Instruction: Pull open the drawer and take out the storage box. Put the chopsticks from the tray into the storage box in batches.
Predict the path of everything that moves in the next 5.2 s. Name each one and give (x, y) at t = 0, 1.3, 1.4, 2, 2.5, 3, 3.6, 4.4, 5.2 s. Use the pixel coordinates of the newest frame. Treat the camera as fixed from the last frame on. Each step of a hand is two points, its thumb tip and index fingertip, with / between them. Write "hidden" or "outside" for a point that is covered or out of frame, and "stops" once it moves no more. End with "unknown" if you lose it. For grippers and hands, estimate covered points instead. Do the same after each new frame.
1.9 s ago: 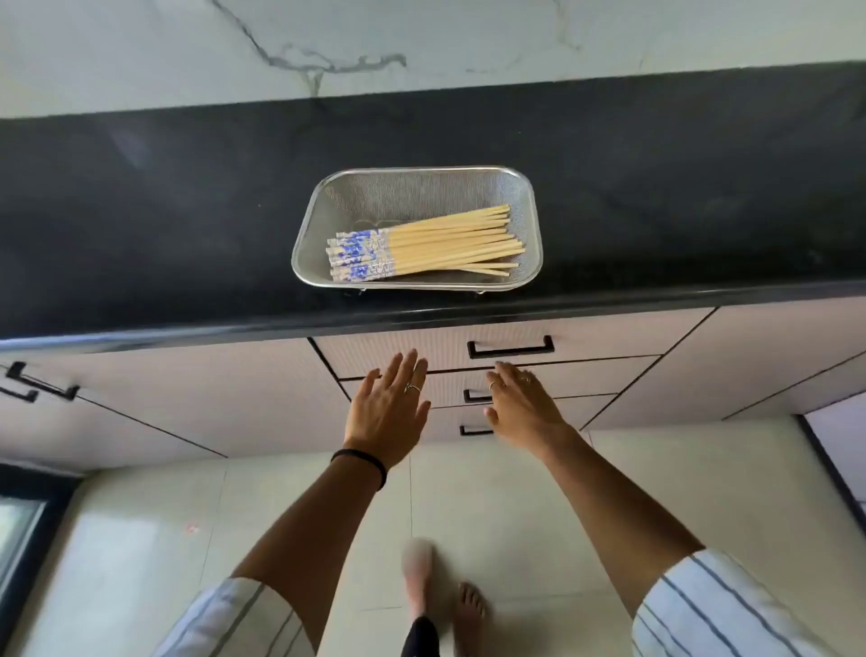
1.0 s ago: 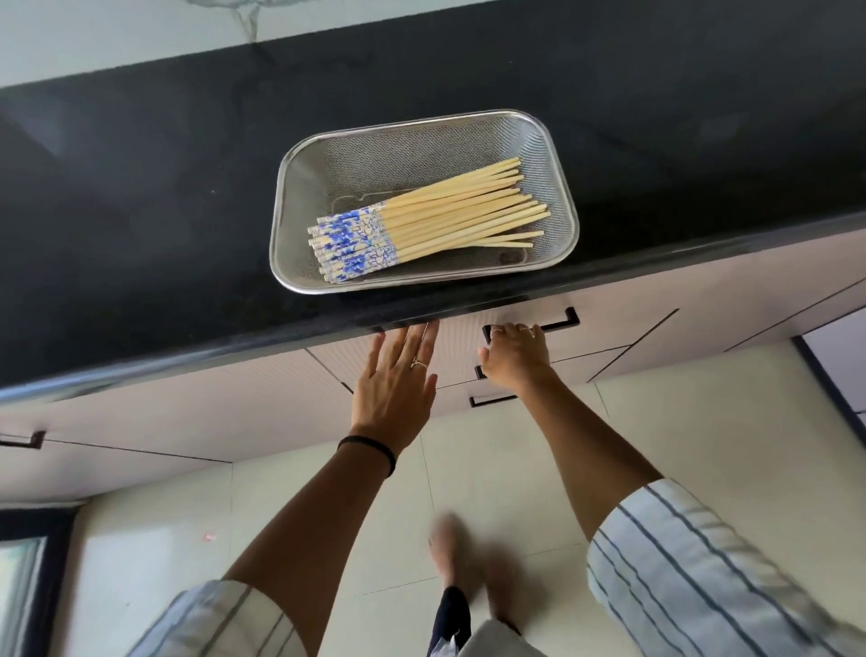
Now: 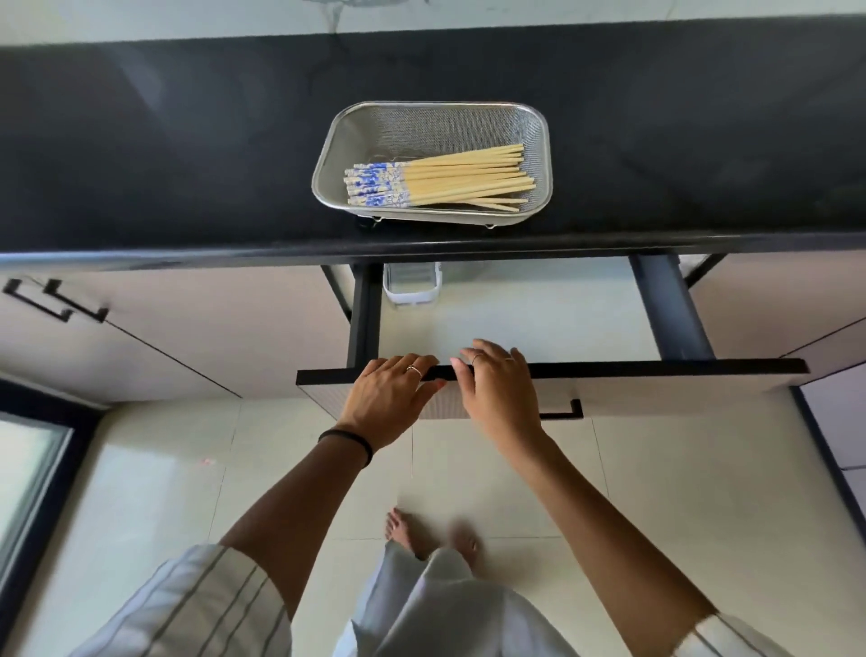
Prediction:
pink-fronted drawer with black handle: (521, 325) (539, 433) (539, 430) (532, 423) stops
white slotted plastic storage box: (413, 271) (397, 461) (397, 461) (405, 394) (408, 372) stops
bunch of blue-patterned bamboo chopsticks: hidden hidden hidden hidden hidden hidden (430, 183) (444, 180) (419, 340)
left hand: (439, 379)/(434, 359) (433, 607)/(400, 610) (434, 605)/(397, 620) (426, 508)/(406, 451) (395, 447)/(379, 362) (380, 436)/(374, 345) (373, 438)/(372, 341) stops
right hand: (457, 359)/(460, 353) (461, 605)/(486, 634) (459, 604)/(481, 618) (441, 466)/(458, 435) (435, 393)/(433, 356) (428, 357)/(428, 334) (448, 197)/(443, 169) (464, 180)/(457, 184) (412, 349)/(403, 363)

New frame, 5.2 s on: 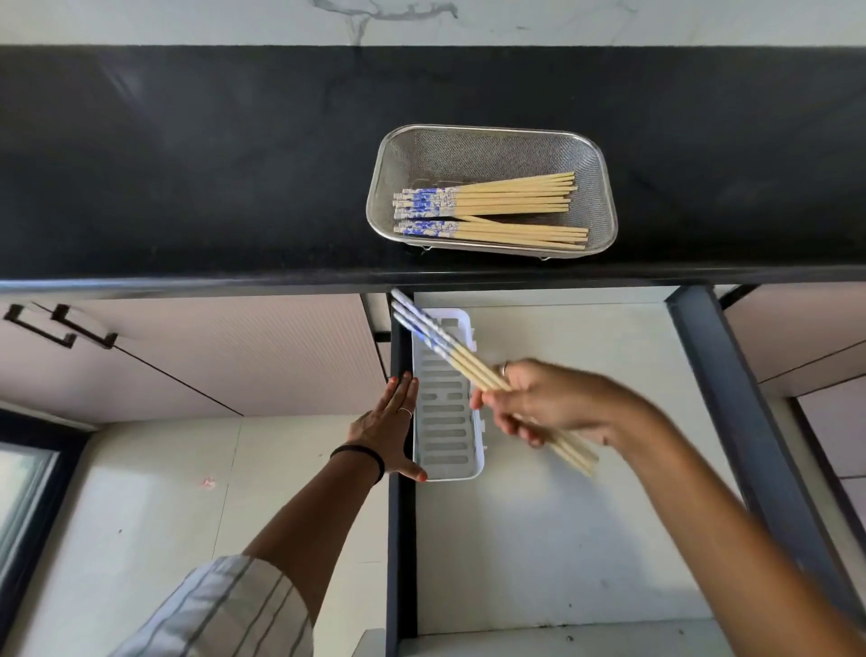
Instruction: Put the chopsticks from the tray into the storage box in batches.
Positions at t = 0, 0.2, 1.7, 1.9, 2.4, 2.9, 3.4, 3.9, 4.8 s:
bunch of blue-patterned bamboo chopsticks: (492, 383) (475, 416) (435, 401) (435, 400) (436, 396) (426, 402) stops
right hand: (485, 393)/(477, 408) (467, 421)/(456, 429) (426, 409)/(421, 400) (428, 404)/(421, 395) (438, 400)/(430, 389) (432, 405)/(431, 394) (432, 399)/(431, 394) (436, 415)/(430, 405) (434, 435)/(433, 424)

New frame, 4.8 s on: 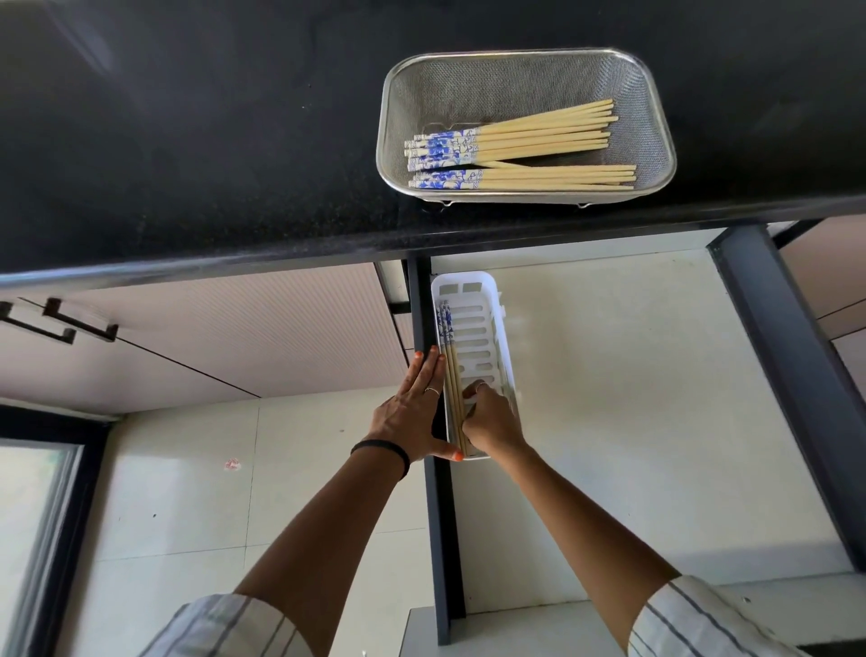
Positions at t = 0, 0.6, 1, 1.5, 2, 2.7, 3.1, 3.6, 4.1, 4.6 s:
bunch of blue-patterned bamboo chopsticks: (522, 177) (522, 177) (522, 177) (522, 177) (522, 177) (522, 162) (557, 115) (534, 391) (474, 377) (472, 369)
right hand: (466, 410)/(463, 399) (465, 418)/(462, 402) (471, 414)/(464, 402) (466, 412)/(465, 398) (533, 162)/(515, 169) (547, 170)/(533, 149) (577, 137)/(567, 126) (523, 398)/(531, 411) (469, 385)/(465, 379) (473, 376)/(476, 372)

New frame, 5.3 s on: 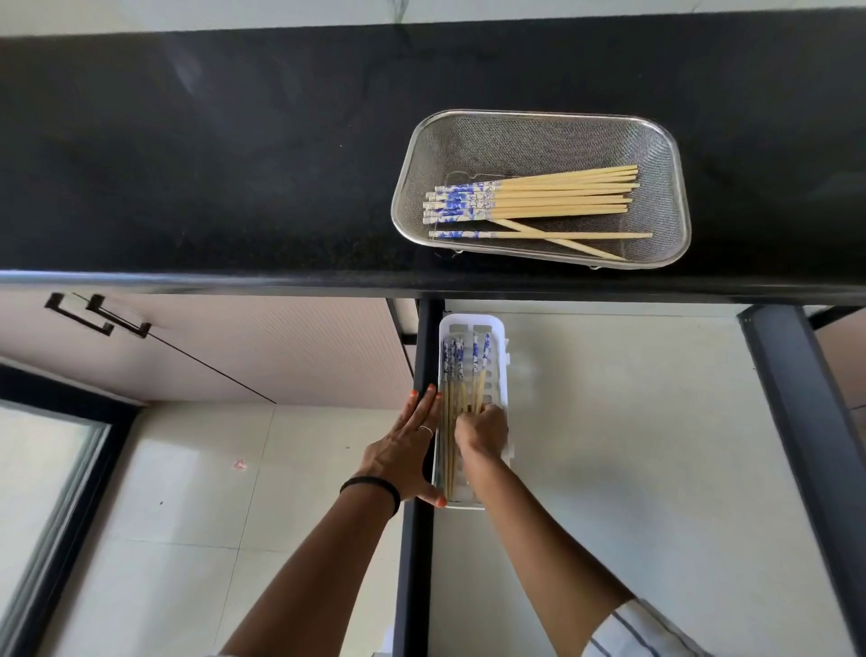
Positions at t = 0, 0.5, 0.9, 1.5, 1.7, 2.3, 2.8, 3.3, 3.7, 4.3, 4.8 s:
bunch of blue-patterned bamboo chopsticks: hidden hidden hidden hidden hidden hidden hidden (525, 218) (552, 190) (551, 391) (494, 430)
right hand: (470, 422)/(473, 415) (459, 416)/(461, 417) (471, 430)/(468, 417) (463, 440)/(457, 428) (459, 451)/(452, 430) (461, 403)/(449, 389) (573, 175)/(559, 164) (539, 240)/(530, 217) (559, 196)/(550, 199) (539, 401)/(527, 412) (479, 425)/(474, 426)

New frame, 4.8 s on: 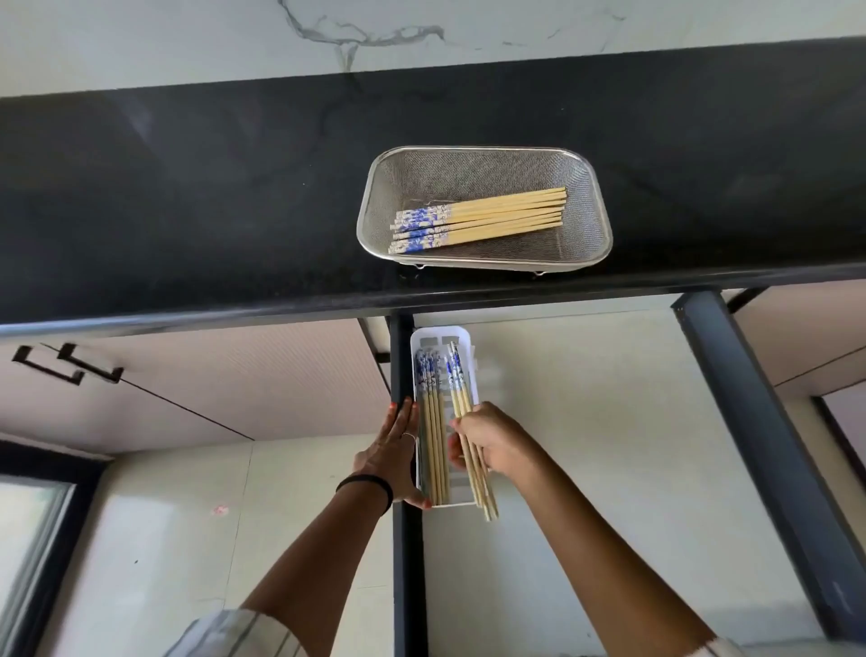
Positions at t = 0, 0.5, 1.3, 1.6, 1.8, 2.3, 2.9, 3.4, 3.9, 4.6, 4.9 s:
bunch of blue-patterned bamboo chopsticks: (470, 429) (446, 427) (442, 424) stops
right hand: (455, 427)/(451, 428) (446, 431)/(447, 426) (452, 431)/(446, 424) (452, 418)/(452, 415) (434, 435)/(443, 426) (445, 450)/(447, 438) (442, 455)/(441, 440) (440, 439)/(450, 421) (427, 437)/(446, 418) (450, 454)/(448, 431) (446, 462)/(443, 434)

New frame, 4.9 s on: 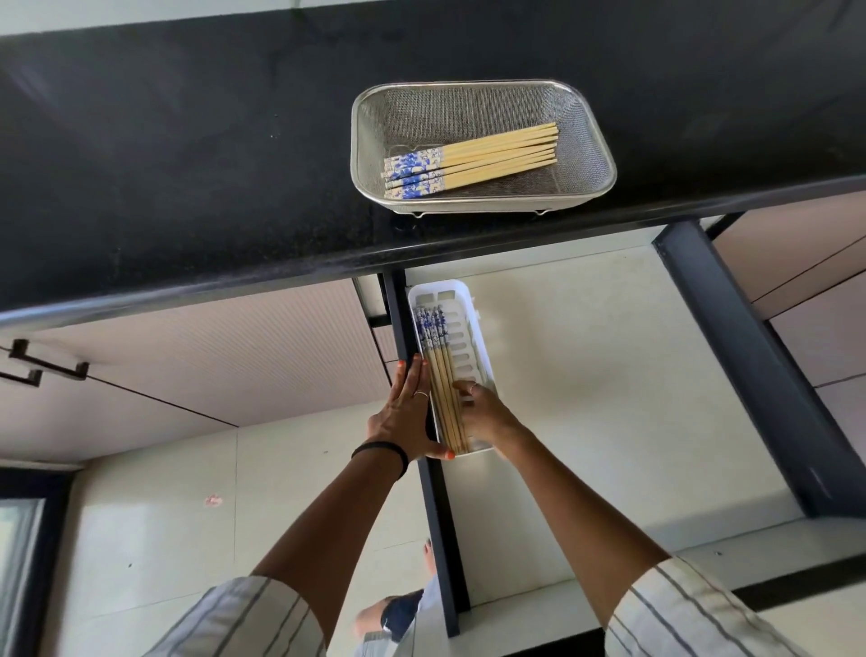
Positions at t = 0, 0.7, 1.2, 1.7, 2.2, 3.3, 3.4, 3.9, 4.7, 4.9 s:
bunch of blue-patterned bamboo chopsticks: hidden hidden hidden (470, 174) (478, 180) (504, 395) (493, 395) (460, 371) stops
right hand: (460, 414)/(452, 389) (455, 398)/(445, 370) (482, 346)/(452, 329) (491, 157)/(467, 137) (496, 188)/(476, 177) (499, 399)/(496, 409) (485, 395)/(484, 401) (459, 359)/(460, 356) (443, 381)/(450, 366) (450, 382)/(451, 357)

